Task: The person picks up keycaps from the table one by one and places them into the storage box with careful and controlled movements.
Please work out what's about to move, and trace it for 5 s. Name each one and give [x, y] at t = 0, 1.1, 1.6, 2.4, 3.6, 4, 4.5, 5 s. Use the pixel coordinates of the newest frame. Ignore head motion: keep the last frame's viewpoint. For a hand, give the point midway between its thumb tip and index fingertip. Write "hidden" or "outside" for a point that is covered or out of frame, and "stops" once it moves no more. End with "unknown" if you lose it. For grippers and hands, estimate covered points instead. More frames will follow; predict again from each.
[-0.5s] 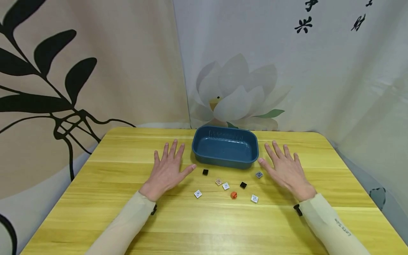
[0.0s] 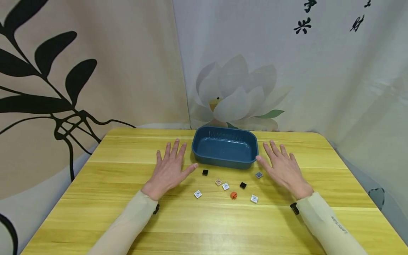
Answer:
gray keycap: [259, 175] [259, 175] [259, 175] hidden [260, 177] [263, 172] [260, 160] [249, 151]
left hand: [187, 153] [196, 143] unknown
right hand: [257, 150] [250, 148] [247, 147] [254, 166] [254, 178] [256, 173] [253, 161] [242, 153]

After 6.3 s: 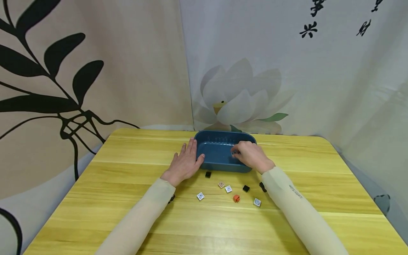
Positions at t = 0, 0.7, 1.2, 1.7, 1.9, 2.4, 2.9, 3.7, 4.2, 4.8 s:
white keycap: [258, 202] [258, 202] [258, 202] [258, 202] [258, 202] [258, 202] [258, 202] [257, 203] [257, 203] [258, 189]
right hand: [227, 154] [227, 153] [234, 151] [239, 161] [242, 165] [244, 182] [246, 199] [248, 206] [249, 205] [250, 191]

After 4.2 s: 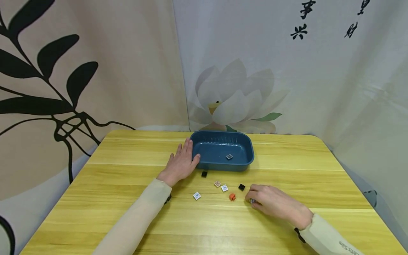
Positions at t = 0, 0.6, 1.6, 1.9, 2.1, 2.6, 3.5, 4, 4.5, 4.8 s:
white keycap: [252, 201] [253, 187] [240, 152] [240, 150] [239, 150] [237, 153] [235, 160] stops
right hand: [245, 203] [245, 189] [234, 155] [234, 152] [233, 153] [230, 155] [231, 154] [233, 165] [235, 179] [235, 185]

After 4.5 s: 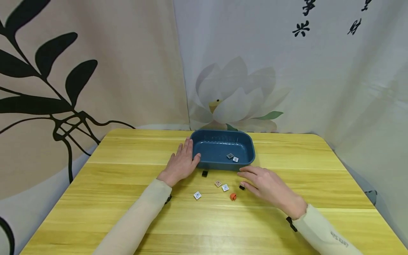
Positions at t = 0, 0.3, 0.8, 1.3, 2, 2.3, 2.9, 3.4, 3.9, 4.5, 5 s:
black keycap: [242, 187] [242, 187] [242, 188] [242, 188] [243, 190] [243, 190] [244, 187] [244, 175] [243, 163] [244, 151] [241, 147]
right hand: [235, 179] [236, 184] [236, 188] [236, 189] [238, 192] [238, 192] [239, 190] [237, 177] [236, 165] [237, 153] [234, 149]

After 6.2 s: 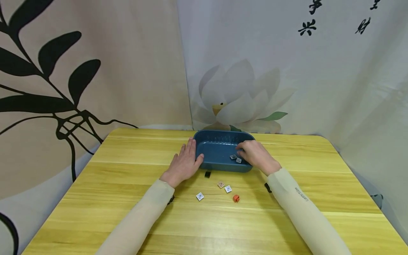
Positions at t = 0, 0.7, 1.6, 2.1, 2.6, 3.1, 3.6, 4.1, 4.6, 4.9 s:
orange keycap: [236, 198] [236, 198] [236, 198] [236, 198] [236, 199] [236, 199] [238, 186] [243, 165] [244, 153] [243, 150]
right hand: [233, 151] [233, 160] [227, 184] [227, 199] [230, 203] [232, 200] [232, 187] [237, 167] [238, 154] [237, 151]

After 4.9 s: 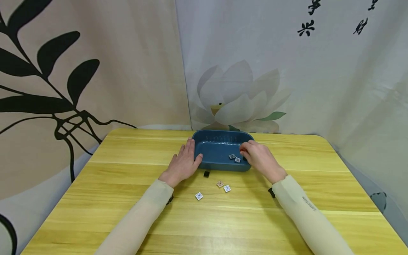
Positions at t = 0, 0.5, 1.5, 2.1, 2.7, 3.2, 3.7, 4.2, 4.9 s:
right hand: [236, 152] [235, 152] [231, 152] [226, 153] [220, 171] [217, 183] [219, 193] [221, 193] [223, 194]

